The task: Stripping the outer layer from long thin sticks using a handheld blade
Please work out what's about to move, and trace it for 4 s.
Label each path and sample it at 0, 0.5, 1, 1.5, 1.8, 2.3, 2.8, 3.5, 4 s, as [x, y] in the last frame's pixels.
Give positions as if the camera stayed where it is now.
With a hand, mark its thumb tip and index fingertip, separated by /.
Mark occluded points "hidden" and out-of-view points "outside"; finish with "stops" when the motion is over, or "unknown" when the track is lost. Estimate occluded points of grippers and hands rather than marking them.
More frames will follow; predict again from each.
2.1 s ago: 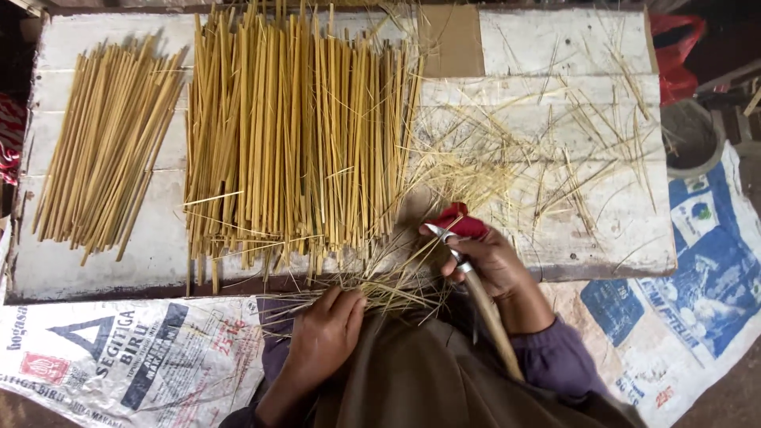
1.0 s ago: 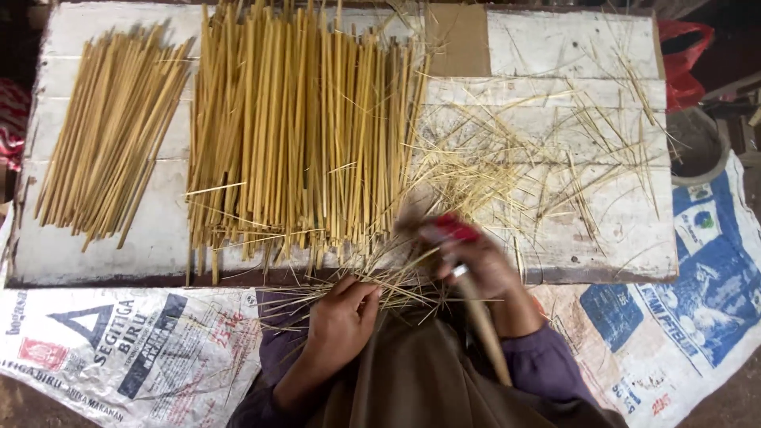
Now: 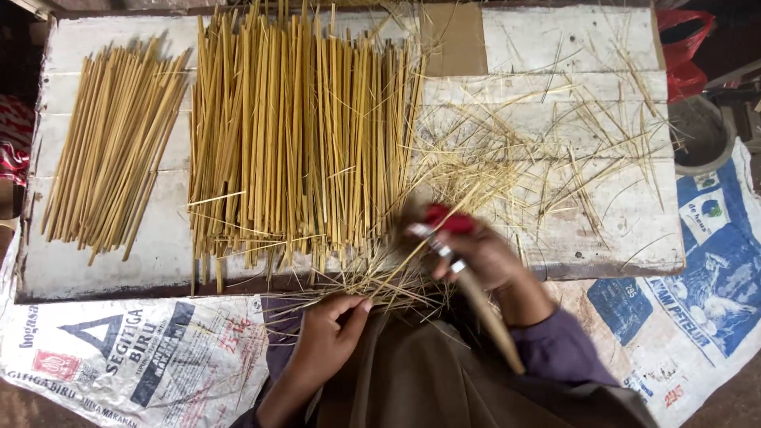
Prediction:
wooden-handled knife: [473, 295] [449, 307] [485, 284] [471, 283] [488, 232] [316, 224] [430, 273] [489, 295] [500, 297]
thin bamboo stick: [419, 250] [414, 243] [406, 230] [392, 255] [285, 303] hidden hidden hidden hidden
thin bamboo stick: hidden hidden hidden hidden hidden hidden hidden [387, 145] [397, 157]
left hand: [368, 306]/[374, 301] [367, 295]/[372, 292] [352, 293]/[354, 285] [342, 305]/[345, 303] [251, 305]/[256, 303] [134, 217]/[79, 207] [145, 201]/[89, 186] [378, 217]/[375, 213] [376, 201]/[371, 203]
right hand: [439, 238]/[419, 223] [412, 261]/[392, 230] [455, 224]/[445, 221] [441, 225]/[421, 206] [467, 157]/[460, 140] [246, 169]/[228, 158] [400, 217]/[384, 204] [467, 244]/[458, 227] [486, 238]/[476, 220]

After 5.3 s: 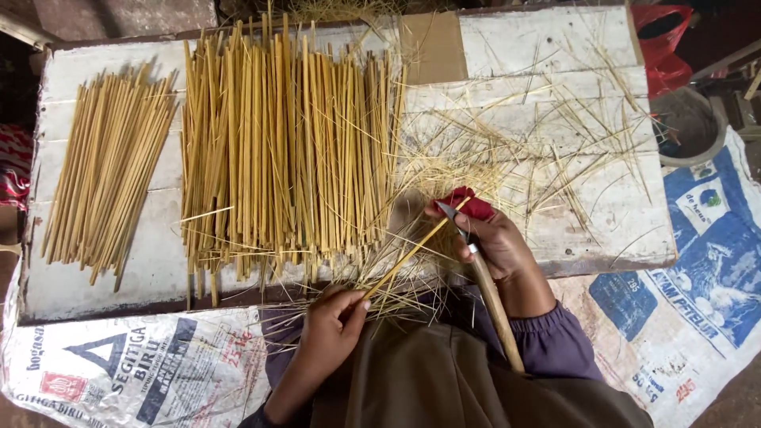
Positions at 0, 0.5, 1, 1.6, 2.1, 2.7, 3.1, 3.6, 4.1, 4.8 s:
wooden-handled knife: [487, 285] [513, 260] [497, 269] [435, 316] [429, 327] [459, 306] [519, 262] [514, 260] [511, 264] [499, 266]
left hand: [368, 305]/[368, 292] [367, 308]/[371, 301] [368, 307]/[373, 295] [373, 306]/[382, 301] [375, 308]/[376, 302] [377, 307]/[375, 306] [371, 311]/[368, 312] [366, 309]/[363, 306] [364, 308]/[359, 310] [367, 312]/[373, 305]
right hand: [455, 220]/[437, 209] [475, 201]/[453, 183] [459, 216]/[440, 196] [424, 271]/[416, 264] [415, 280]/[405, 264] [418, 253]/[396, 242] [493, 210]/[479, 198] [480, 212]/[471, 199] [483, 204]/[468, 192] [463, 207]/[449, 195]

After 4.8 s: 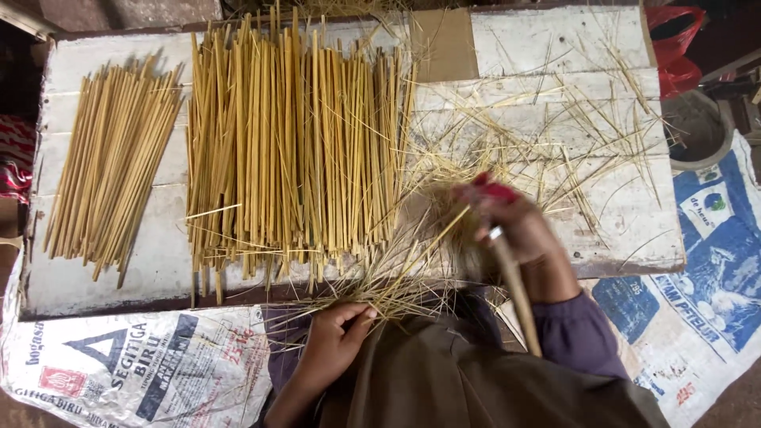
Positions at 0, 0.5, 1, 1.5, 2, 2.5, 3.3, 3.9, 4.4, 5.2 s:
wooden-handled knife: [509, 269] [519, 264] [511, 269] [458, 313] [433, 320] [441, 314] [510, 299] [488, 302] [438, 323] [439, 327]
thin bamboo stick: [416, 260] [423, 253] [415, 248] [409, 257] [385, 275] [364, 300] [348, 237] [405, 260] [420, 247] [423, 247]
left hand: [373, 312]/[378, 305] [375, 307]/[378, 301] [374, 300]/[377, 295] [374, 295]/[375, 288] [372, 290]/[370, 286] [378, 293]/[381, 277] [346, 247]/[357, 234] [355, 297]/[364, 273] [379, 295]/[379, 289] [378, 306]/[381, 307]
right hand: [473, 208]/[459, 195] [480, 206]/[456, 184] [474, 215]/[459, 208] [431, 261]/[415, 240] [406, 272]/[388, 246] [420, 251]/[400, 240] [492, 244]/[485, 227] [464, 235]/[462, 234] [406, 271]/[394, 265] [416, 276]/[395, 252]

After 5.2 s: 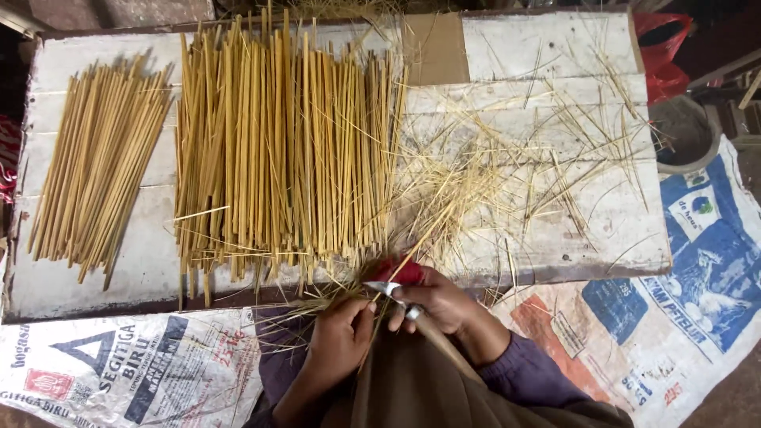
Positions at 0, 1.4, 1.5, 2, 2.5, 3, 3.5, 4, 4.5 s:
wooden-handled knife: [429, 329] [477, 292] [493, 274] [431, 326] [427, 316] [459, 305] stops
thin bamboo stick: [414, 250] [404, 265] [404, 260] [396, 258] [396, 254] [401, 261] [393, 265] [376, 286] [356, 305]
left hand: [369, 309]/[372, 310] [362, 317]/[371, 307] [363, 319]/[371, 303] [355, 324]/[367, 313] [355, 314]/[361, 305] [354, 317]/[357, 308] [357, 307]/[358, 304] [353, 306]/[354, 303] [361, 306]/[362, 309]
right hand: [406, 279]/[386, 255] [435, 236]/[413, 215] [457, 213]/[429, 200] [399, 275]/[379, 253] [395, 273]/[374, 249] [419, 254]/[401, 234] [415, 257]/[401, 240] [422, 256]/[406, 236] [415, 260]/[397, 239]

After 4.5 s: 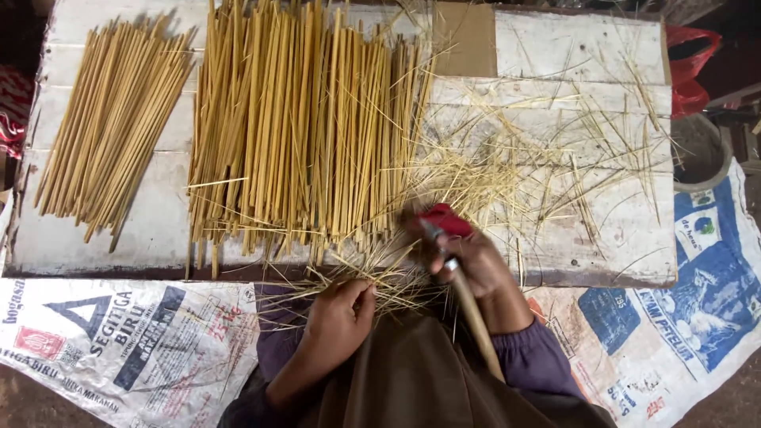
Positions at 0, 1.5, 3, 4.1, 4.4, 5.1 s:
wooden-handled knife: [467, 300] [442, 322] [491, 297] [470, 295] [491, 254] [349, 239]
thin bamboo stick: [365, 291] [331, 318] [426, 249] [411, 252] [358, 256] [131, 143]
left hand: [371, 292]/[371, 296] [376, 291]/[370, 297] [375, 300]/[379, 298] [353, 306]/[358, 299] [296, 313]/[306, 301] [123, 202]/[109, 192]
right hand: [429, 252]/[412, 230] [411, 281]/[401, 267] [465, 231]/[450, 215] [440, 242]/[424, 217] [472, 190]/[466, 184] [291, 183]/[268, 172]

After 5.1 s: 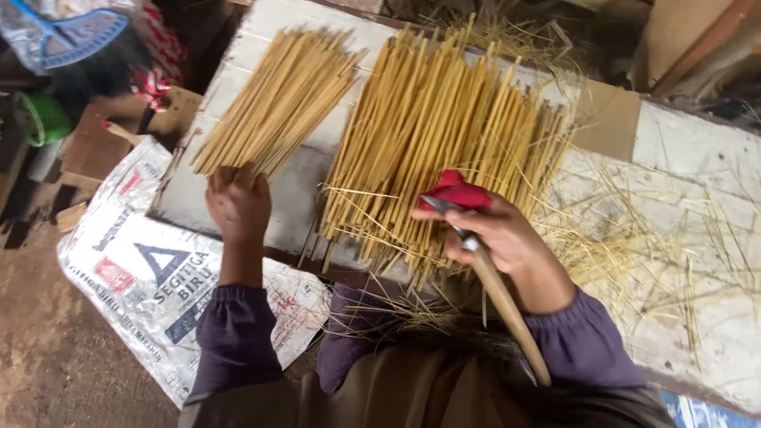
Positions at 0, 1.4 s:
wooden-handled knife: [493, 282] [626, 309]
left hand: [259, 179]/[253, 168] [463, 205]/[459, 184]
right hand: [451, 214]/[429, 197] [656, 233]/[642, 227]

